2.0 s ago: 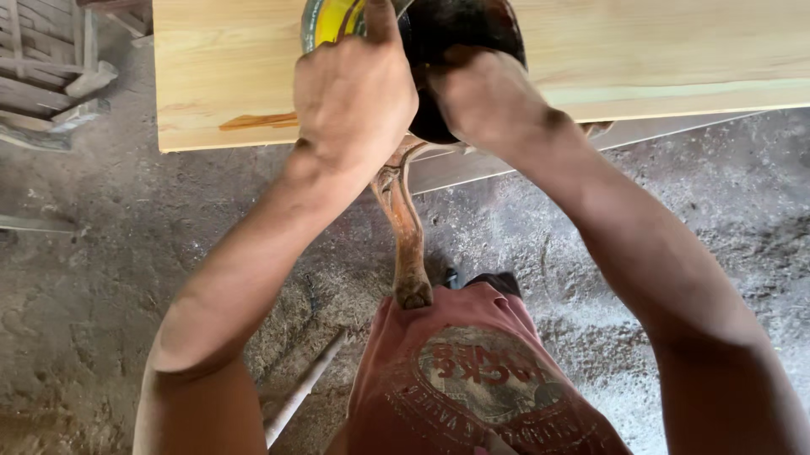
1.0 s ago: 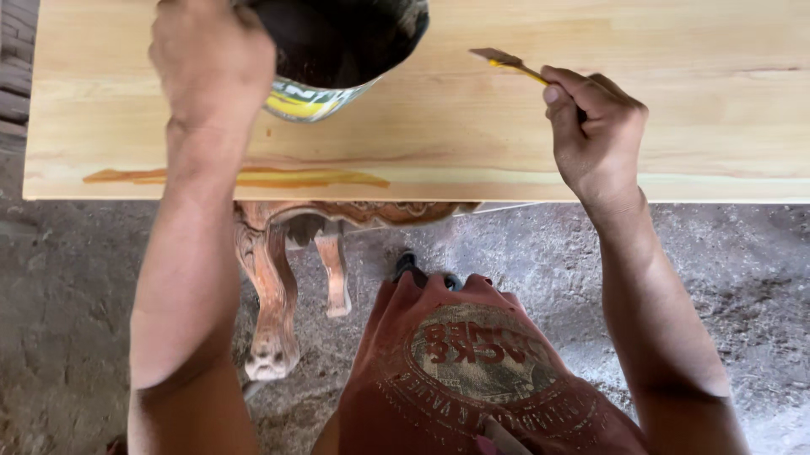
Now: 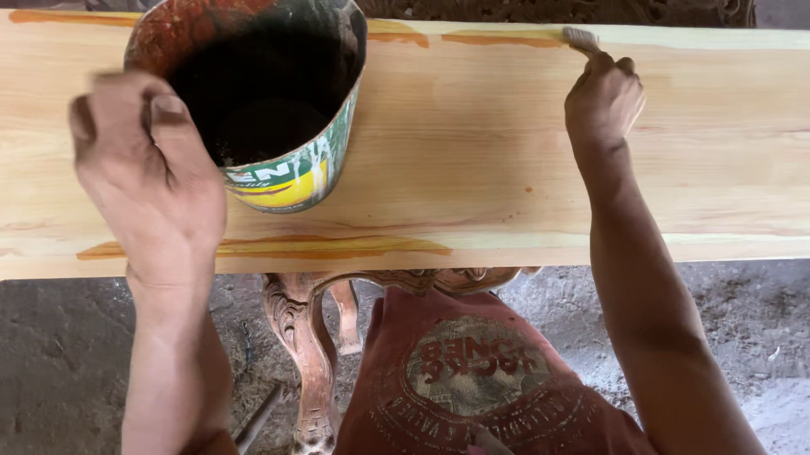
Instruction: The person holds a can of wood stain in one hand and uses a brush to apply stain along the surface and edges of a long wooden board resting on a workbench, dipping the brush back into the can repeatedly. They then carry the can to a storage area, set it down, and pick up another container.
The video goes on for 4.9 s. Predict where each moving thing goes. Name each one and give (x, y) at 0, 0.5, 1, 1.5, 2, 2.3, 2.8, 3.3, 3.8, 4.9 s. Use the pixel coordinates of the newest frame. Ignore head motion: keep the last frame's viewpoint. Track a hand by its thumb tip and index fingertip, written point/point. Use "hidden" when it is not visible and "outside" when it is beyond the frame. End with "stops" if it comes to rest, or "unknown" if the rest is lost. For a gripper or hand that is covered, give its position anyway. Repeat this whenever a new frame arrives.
green and yellow stain can: (253, 101) (251, 113) (257, 107) (335, 81) (419, 67) (452, 78) (490, 91) (537, 118) (616, 43) (642, 53)
yellow-handled paintbrush: (590, 49) (435, 42) (393, 35) (654, 46) (684, 61) (635, 45) (709, 105) (755, 94) (797, 85) (698, 62)
left hand: (153, 134)/(161, 123) (280, 221)/(189, 175) (289, 195)/(230, 180) (346, 180)/(296, 161) (407, 165)/(371, 140) (436, 171)/(395, 143) (477, 186)/(453, 164) (536, 187)/(514, 180) (608, 134)/(600, 92) (623, 130)/(627, 102)
right hand: (591, 61)/(589, 63) (434, 51)/(440, 44) (387, 40)/(395, 37) (656, 53)/(641, 50) (691, 69)/(690, 78) (659, 51)/(649, 52) (761, 131)/(741, 115) (544, 148)/(544, 142) outside (703, 84)/(699, 76)

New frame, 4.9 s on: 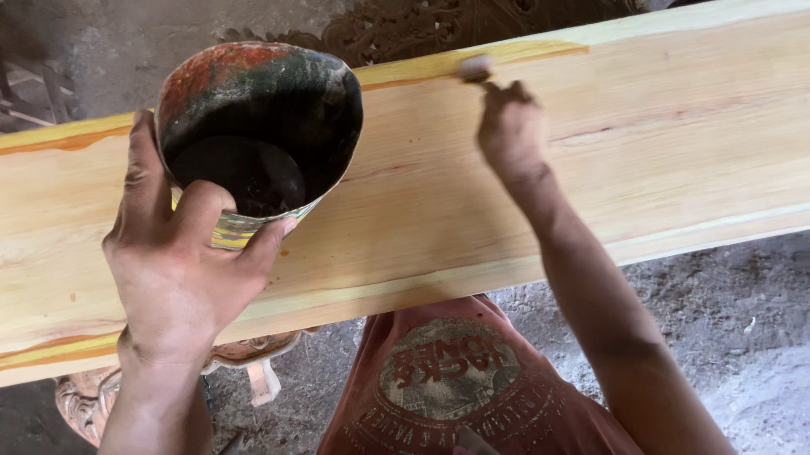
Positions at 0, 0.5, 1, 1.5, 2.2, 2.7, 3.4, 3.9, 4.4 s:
green and yellow stain can: (259, 142) (253, 146) (281, 144) (493, 115) (590, 110) (593, 90) (589, 47) (589, 52) (598, 54)
yellow-handled paintbrush: (485, 80) (468, 67) (526, 54) (611, 37) (663, 118) (635, 75) (732, 28) (787, 21) (670, 27)
left hand: (279, 211)/(229, 201) (275, 217)/(222, 206) (296, 221)/(246, 206) (496, 189)/(473, 187) (588, 180)/(571, 188) (606, 167)/(586, 154) (571, 125)/(561, 101) (570, 140)/(567, 114) (578, 142)/(570, 118)
right hand: (496, 100)/(491, 91) (483, 80)/(480, 74) (534, 66)/(532, 59) (618, 38)/(604, 38) (700, 133)/(688, 120) (661, 83)/(646, 75) (744, 33)/(728, 34) (793, 29)/(778, 32) (682, 38)/(675, 32)

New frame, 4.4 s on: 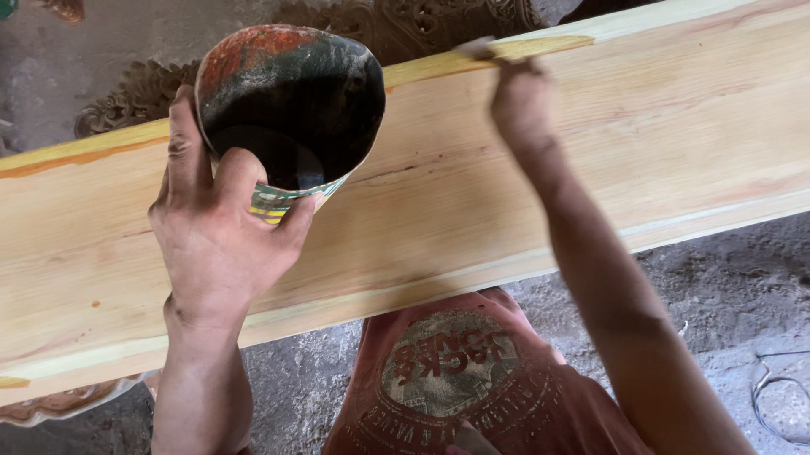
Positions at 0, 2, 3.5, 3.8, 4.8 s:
green and yellow stain can: (289, 119) (245, 168) outside outside outside
yellow-handled paintbrush: (494, 58) (580, 45) (296, 336) (218, 355) (180, 352)
left hand: (304, 196)/(258, 181) (278, 236)/(224, 242) (20, 400)/outside outside outside
right hand: (505, 69)/(501, 63) (599, 96)/(579, 87) (314, 350)/(304, 338) (225, 372)/(217, 356) (178, 367)/(194, 365)

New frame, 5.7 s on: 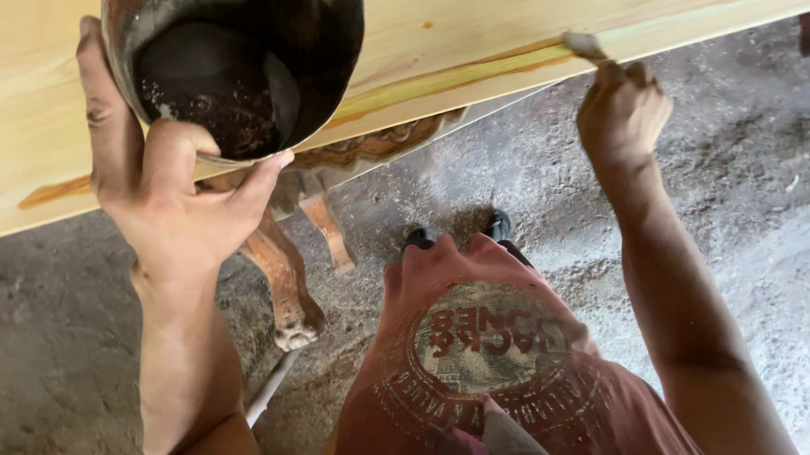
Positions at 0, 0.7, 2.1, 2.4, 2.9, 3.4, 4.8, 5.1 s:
green and yellow stain can: (234, 70) (350, 52) outside outside outside outside outside outside
yellow-handled paintbrush: (597, 57) (675, 45) outside (765, 36) (784, 46) hidden (592, 68) (601, 62)
left hand: (270, 152)/(206, 146) (359, 150)/(296, 144) outside outside outside outside (519, 67)/(489, 50) (509, 70)/(476, 53)
right hand: (613, 68)/(606, 86) (676, 50)/(660, 69) outside outside/(792, 37) (805, 73)/(794, 70) outside (615, 69)/(619, 62) (625, 69)/(627, 60)

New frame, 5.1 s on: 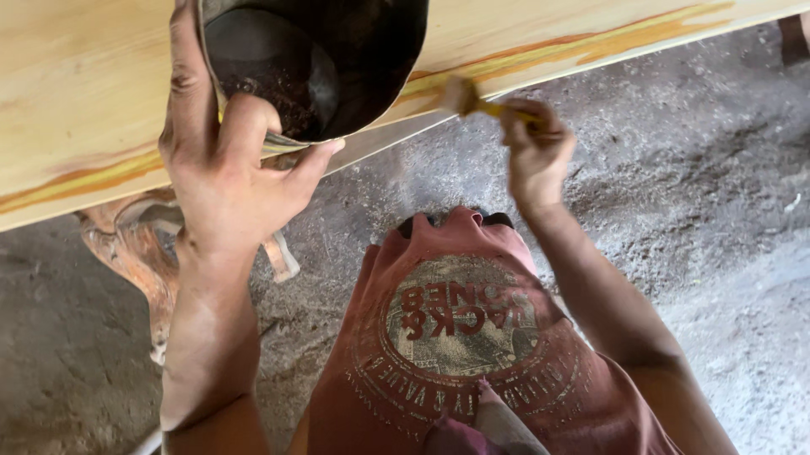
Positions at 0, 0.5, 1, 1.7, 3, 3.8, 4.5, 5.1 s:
green and yellow stain can: (310, 66) (317, 28) (320, 22) (341, 31) (349, 33) (388, 64) (437, 4) outside
yellow-handled paintbrush: (489, 107) (522, 107) (623, 74) (539, 76) (562, 72) (458, 96) (656, 51) (678, 94)
left hand: (323, 140)/(260, 139) (325, 120)/(261, 107) (325, 125)/(260, 115) (338, 131)/(280, 122) (343, 126)/(274, 113) (385, 147)/(342, 144) (422, 105)/(367, 66) (448, 86)/(385, 53)
right hand: (512, 114)/(511, 107) (554, 114)/(554, 109) (650, 82)/(650, 76) (556, 86)/(553, 90) (560, 99)/(556, 102) (475, 130)/(468, 114) (693, 58)/(677, 49) (701, 105)/(685, 102)

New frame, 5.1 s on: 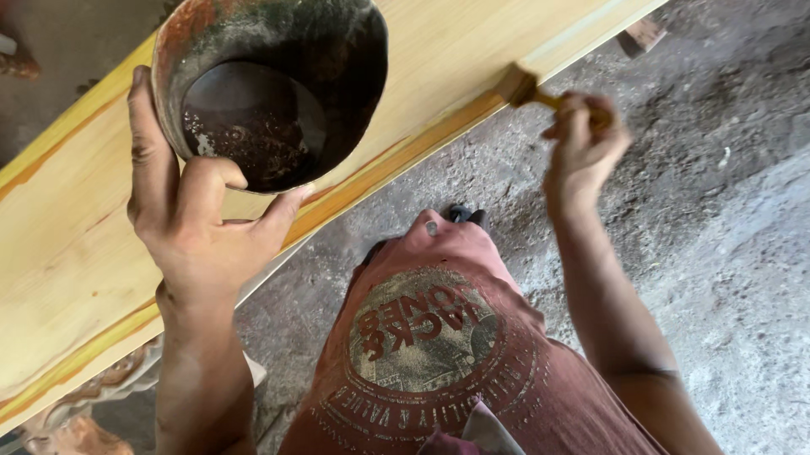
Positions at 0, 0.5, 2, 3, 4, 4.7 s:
green and yellow stain can: (268, 88) (284, 78) (447, 15) (451, 15) (442, 22) (421, 32)
yellow-handled paintbrush: (547, 99) (659, 32) (632, 37) (713, 29) (596, 49) (634, 61)
left hand: (306, 183)/(230, 187) (310, 166)/(242, 168) (444, 109)/(391, 81) (439, 109)/(387, 78) (452, 123)/(401, 82) (424, 125)/(374, 106)
right hand: (569, 103)/(556, 103) (690, 29)/(670, 25) (678, 38)/(665, 32) (741, 33)/(722, 31) (630, 42)/(621, 46) (657, 51)/(650, 54)

